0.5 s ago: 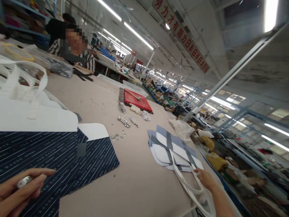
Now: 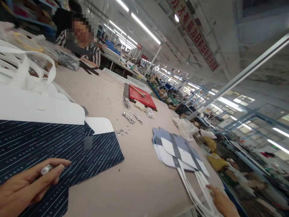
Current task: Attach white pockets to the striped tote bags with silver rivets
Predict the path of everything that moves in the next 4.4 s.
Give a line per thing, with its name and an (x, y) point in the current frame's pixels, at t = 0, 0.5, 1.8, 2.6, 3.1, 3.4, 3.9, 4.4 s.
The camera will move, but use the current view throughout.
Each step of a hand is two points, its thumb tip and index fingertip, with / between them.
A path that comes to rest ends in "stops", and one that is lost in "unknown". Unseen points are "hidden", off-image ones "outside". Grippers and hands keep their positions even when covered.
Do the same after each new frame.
navy striped tote panel with white top and strap: (34, 127) (34, 127) (34, 127) outside (68, 190) (72, 190) (62, 203) (44, 216)
stack of silver rivets: hidden (43, 188) outside outside outside hidden hidden hidden
single silver rivet: hidden hidden (28, 173) (51, 173) (63, 174) (80, 177) (80, 183) (78, 184)

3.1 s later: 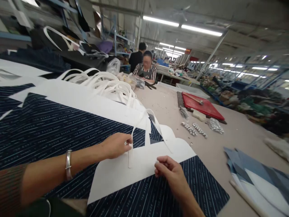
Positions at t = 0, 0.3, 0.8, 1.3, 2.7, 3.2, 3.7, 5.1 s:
navy striped tote panel with white top and strap: (147, 175) (149, 177) (146, 184) (142, 187) hidden (159, 172) (158, 169) (151, 163)
stack of silver rivets: (126, 143) hidden hidden hidden hidden (141, 208) (169, 168) hidden
single silver rivet: (157, 163) (163, 171) (162, 178) (161, 178) hidden hidden hidden (162, 156)
left hand: (130, 144)/(131, 145) (145, 156)/(146, 148) (148, 154)/(146, 148) (160, 161)/(159, 163) unknown
right hand: (157, 161)/(157, 161) (164, 172)/(163, 172) (165, 175)/(162, 176) (164, 175)/(162, 176) unknown

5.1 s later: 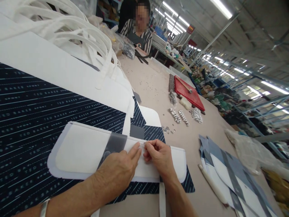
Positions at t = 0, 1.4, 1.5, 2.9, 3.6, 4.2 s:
navy striped tote panel with white top and strap: (126, 157) (127, 157) (127, 159) (122, 154) (124, 156) (119, 157)
white-handled hand tool: (212, 184) (212, 184) (204, 164) (154, 143) (151, 143) (147, 136)
right hand: (145, 143)/(146, 148) (192, 152)/(192, 150) (198, 160)/(199, 158) (173, 129)/(172, 140) (176, 128)/(171, 142) (139, 124)/(144, 140)

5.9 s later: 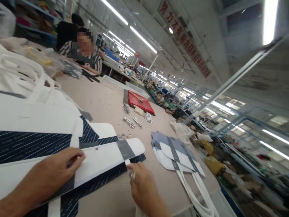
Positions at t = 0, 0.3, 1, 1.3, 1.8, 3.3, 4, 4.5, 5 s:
navy striped tote panel with white top and strap: (93, 163) (163, 132) (175, 151) (167, 148) stops
navy striped tote panel with white top and strap: (23, 131) (23, 131) (23, 131) (23, 131) (23, 131) (23, 131) outside outside (39, 180)
white-handled hand tool: hidden hidden hidden (155, 151) (159, 165) stops
stack of silver rivets: hidden hidden (83, 168) (79, 173) (67, 163) (5, 141) hidden hidden hidden
single silver rivet: (97, 148) (162, 124) hidden hidden hidden hidden hidden hidden hidden
single silver rivet: hidden hidden hidden hidden hidden (38, 151) hidden hidden (89, 172)
right hand: (136, 177)/(128, 166) (201, 136)/(197, 129) (173, 160)/(168, 159) (155, 155)/(154, 152) (81, 183)/(78, 172) (27, 151)/(35, 156) unknown

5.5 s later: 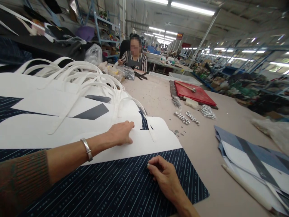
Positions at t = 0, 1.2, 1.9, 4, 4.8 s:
navy striped tote panel with white top and strap: (126, 158) (121, 197) (122, 198) (138, 171) (136, 169)
single silver rivet: (149, 165) (144, 191) (145, 190) (150, 155) hidden
left hand: (131, 142)/(132, 130) (135, 171)/(137, 172) (138, 171)/(139, 174) (156, 190)/(155, 172) (160, 195)/(157, 174)
right hand: (149, 165)/(148, 166) (146, 188)/(143, 191) (145, 187)/(150, 194) (180, 135)/(179, 136) (153, 154)/(151, 159)

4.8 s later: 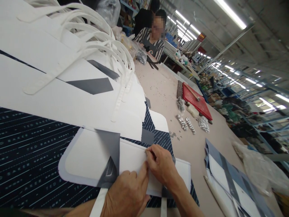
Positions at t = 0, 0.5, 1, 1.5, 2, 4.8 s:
white-handled hand tool: (214, 196) (214, 196) (214, 196) (215, 182) (229, 191) (155, 152)
right hand: (150, 153)/(147, 157) (152, 150)/(150, 156) (150, 152)/(148, 150) (210, 176)/(209, 175) (226, 184)/(224, 185) (149, 142)/(146, 152)

